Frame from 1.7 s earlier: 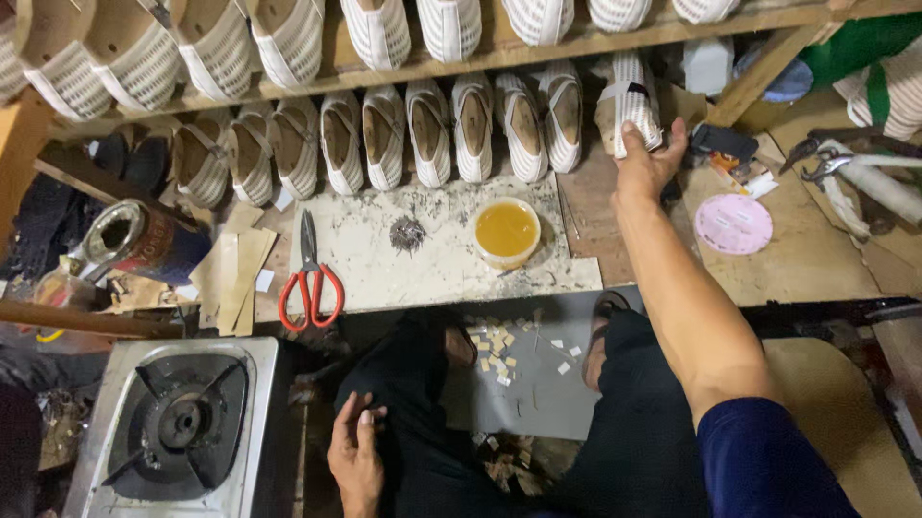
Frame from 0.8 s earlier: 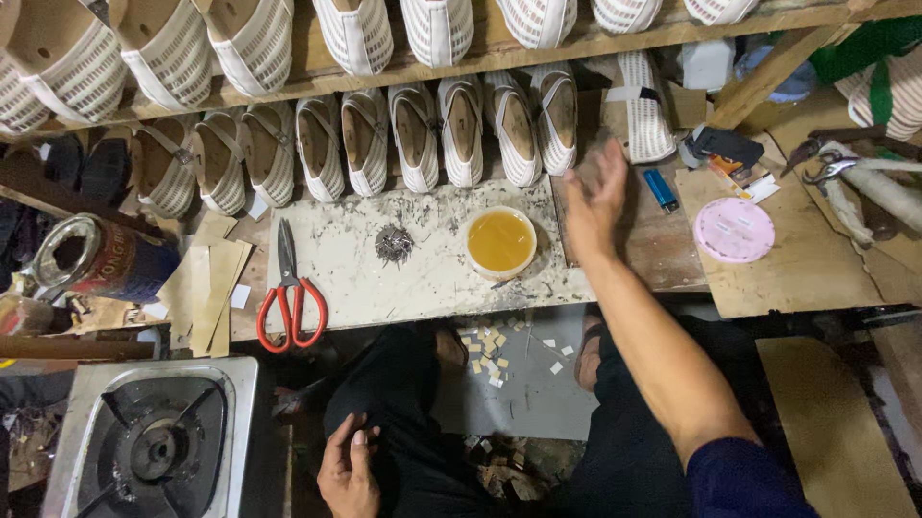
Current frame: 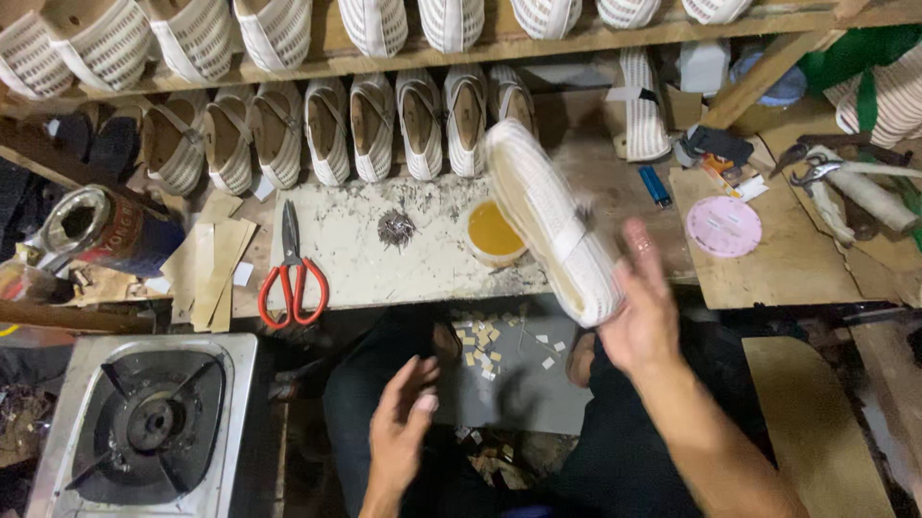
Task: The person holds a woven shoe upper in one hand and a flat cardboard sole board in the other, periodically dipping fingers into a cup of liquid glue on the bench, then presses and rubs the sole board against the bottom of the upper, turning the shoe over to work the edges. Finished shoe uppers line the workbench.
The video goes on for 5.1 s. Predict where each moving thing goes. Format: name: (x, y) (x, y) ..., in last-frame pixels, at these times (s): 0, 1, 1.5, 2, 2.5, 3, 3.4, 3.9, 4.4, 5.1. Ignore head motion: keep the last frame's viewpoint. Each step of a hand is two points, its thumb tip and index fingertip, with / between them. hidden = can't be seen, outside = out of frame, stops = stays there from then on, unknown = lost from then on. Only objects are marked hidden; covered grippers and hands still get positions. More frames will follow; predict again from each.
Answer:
white woven shoe on last with cardboard sole: (552, 223) (445, 430) (475, 444) (458, 431) (428, 432) (462, 414) (469, 411) (477, 433) (440, 416) (462, 422)
left hand: (431, 395)/(415, 356) (417, 421)/(427, 379) (445, 416)/(459, 371) (417, 392)/(458, 376) (391, 403)/(416, 373) (432, 384)/(445, 345) (446, 382)/(450, 342) (455, 400)/(469, 362) (401, 393)/(422, 352) (431, 385)/(450, 348)
right hand: (623, 271)/(630, 225) (508, 276)/(520, 279) (489, 405)/(461, 365) (487, 413)/(474, 392) (509, 267)/(515, 235) (480, 458)/(450, 410) (487, 482)/(462, 457) (496, 446)/(471, 430) (501, 275)/(506, 238) (481, 451)/(458, 400)

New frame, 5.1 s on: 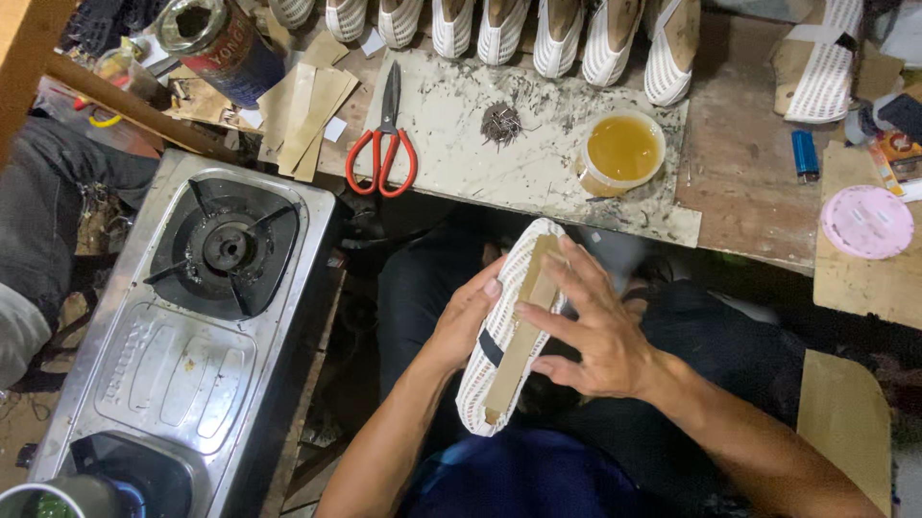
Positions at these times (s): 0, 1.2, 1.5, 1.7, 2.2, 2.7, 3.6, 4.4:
white woven shoe on last with cardboard sole: (511, 327) (525, 345) (524, 345) (518, 332) (499, 332) (519, 340) stops
left hand: (495, 284)/(519, 257) (519, 305)/(540, 272) (518, 306)/(537, 274) (500, 287)/(523, 259) (478, 285)/(500, 255) (503, 296)/(528, 263) (517, 306)/(533, 265) (513, 316)/(528, 273)
right hand: (534, 354)/(524, 303) (559, 333)/(541, 317) (561, 306)/(546, 283) (552, 338)/(540, 319) (615, 178)/(632, 150) (543, 308)/(539, 254) (560, 330)/(539, 310) (565, 289)/(555, 264)

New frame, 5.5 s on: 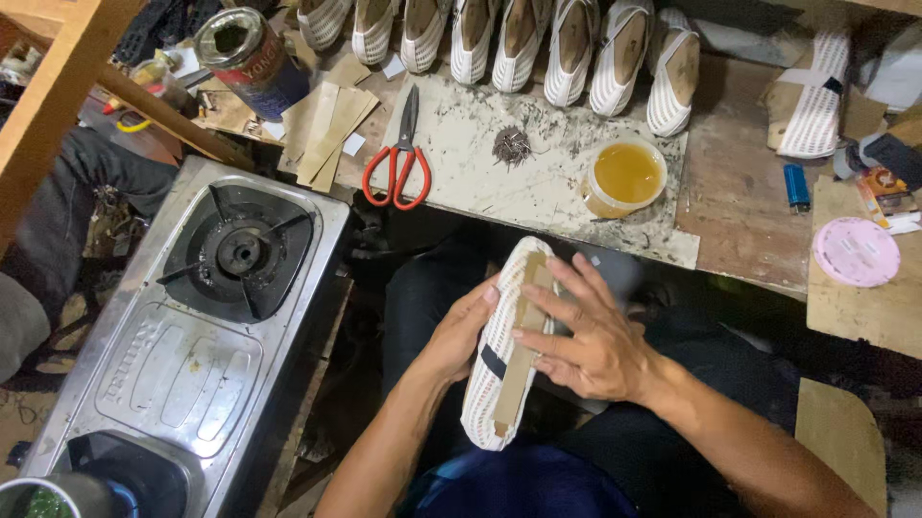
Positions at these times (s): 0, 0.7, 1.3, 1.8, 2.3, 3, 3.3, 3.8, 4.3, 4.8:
white woven shoe on last with cardboard sole: (509, 342) (486, 344) (525, 321) (546, 316) (542, 337) (543, 333) (541, 340) (546, 332) (528, 332) (526, 331)
left hand: (492, 289)/(519, 271) (437, 312)/(504, 308) (490, 304)/(515, 275) (513, 295)/(535, 268) (516, 301)/(550, 295) (521, 297)/(548, 282) (519, 301)/(552, 295) (512, 298)/(550, 304) (494, 296)/(545, 305) (495, 296)/(538, 303)
right hand: (535, 358)/(519, 328) (606, 206)/(633, 169) (613, 268)/(604, 272) (522, 414)/(507, 373) (530, 401)/(510, 365) (534, 385)/(519, 352) (536, 389)/(518, 359) (525, 403)/(509, 369) (603, 210)/(629, 169) (573, 332)/(566, 318)

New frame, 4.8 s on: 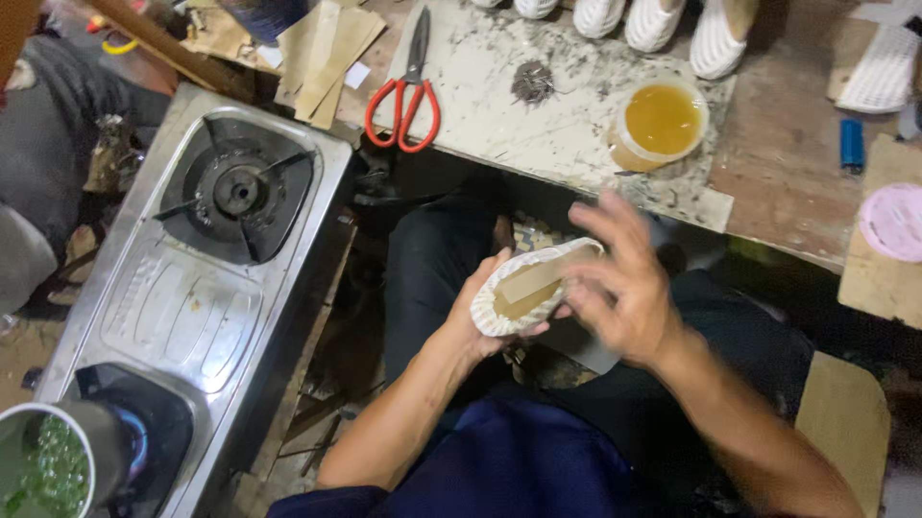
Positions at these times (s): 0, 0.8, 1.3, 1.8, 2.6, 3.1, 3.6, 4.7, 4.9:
white woven shoe on last with cardboard sole: (530, 288) (543, 289) (541, 282) (539, 282) (483, 276) (531, 264) (536, 267) (483, 285) (501, 283)
left hand: (501, 250)/(545, 260) (511, 254)/(548, 261) (515, 254)/(537, 232) (509, 271)/(526, 228) (445, 266)/(474, 228) (496, 254)/(516, 220) (504, 265)/(520, 228) (446, 269)/(477, 235) (465, 266)/(498, 235)
right hand: (579, 292)/(572, 277) (533, 363)/(518, 336) (530, 366)/(516, 336) (552, 300)/(543, 272) (635, 163)/(656, 156) (509, 338)/(510, 272) (518, 344)/(505, 318) (637, 157)/(660, 152) (607, 216)/(610, 221)

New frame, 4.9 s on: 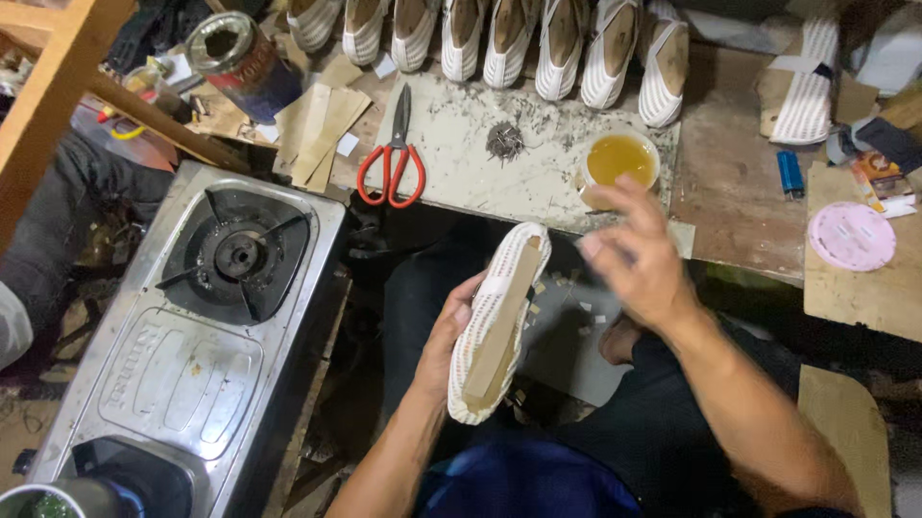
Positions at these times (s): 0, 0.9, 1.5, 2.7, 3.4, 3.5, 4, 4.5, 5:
white woven shoe on last with cardboard sole: (497, 322) (498, 318) (507, 318) (528, 322) (476, 336) (476, 332) (522, 327) stops
left hand: (462, 308)/(490, 277) (461, 300)/(488, 271) (472, 299)/(496, 272) (496, 315)/(514, 283) (445, 312)/(468, 282) (445, 307)/(470, 281) (496, 300)/(520, 277) (500, 310)/(517, 282) (503, 320)/(514, 285)
right hand: (589, 252)/(592, 256) (592, 236)/(597, 224) (591, 236)/(603, 242) (545, 321)/(534, 294) (597, 203)/(622, 171) (612, 192)/(630, 188) (548, 296)/(551, 243) (550, 321)/(535, 294) (572, 289)/(566, 258)

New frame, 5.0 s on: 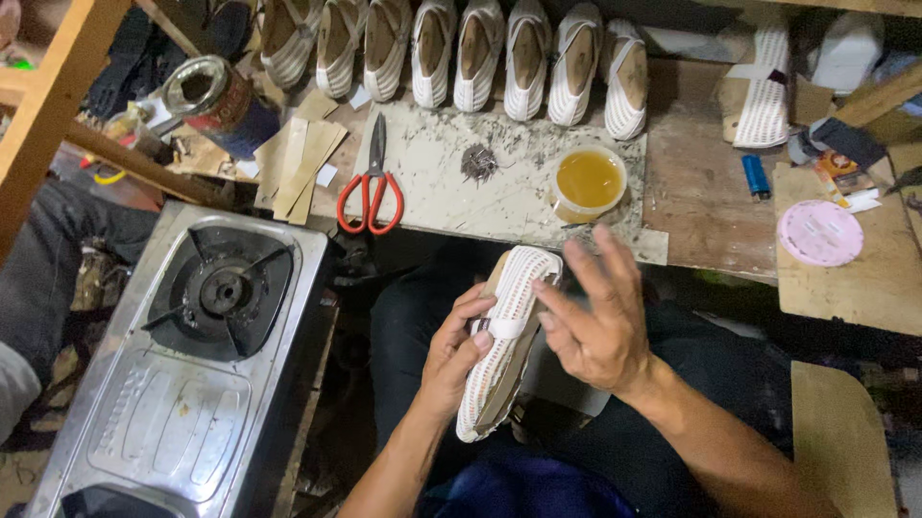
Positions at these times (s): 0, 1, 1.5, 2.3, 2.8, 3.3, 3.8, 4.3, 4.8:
white woven shoe on last with cardboard sole: (506, 342) (490, 345) (477, 345) (472, 323) (480, 337) (503, 334) (500, 311) (513, 311) (511, 315)
left hand: (486, 340)/(496, 304) (457, 320)/(487, 294) (441, 308)/(496, 300) (433, 314)/(437, 270) (376, 322)/(468, 301) (452, 353)/(496, 311) (468, 332)/(480, 287) (486, 334)/(491, 288) (481, 339)/(488, 294)
right hand: (551, 304)/(542, 275) (544, 296)/(533, 267) (540, 297)/(539, 278) (568, 280)/(567, 255) (554, 346)/(547, 264) (570, 213)/(594, 178) (538, 351)/(524, 321) (521, 372)/(511, 339) (514, 379)/(499, 348)

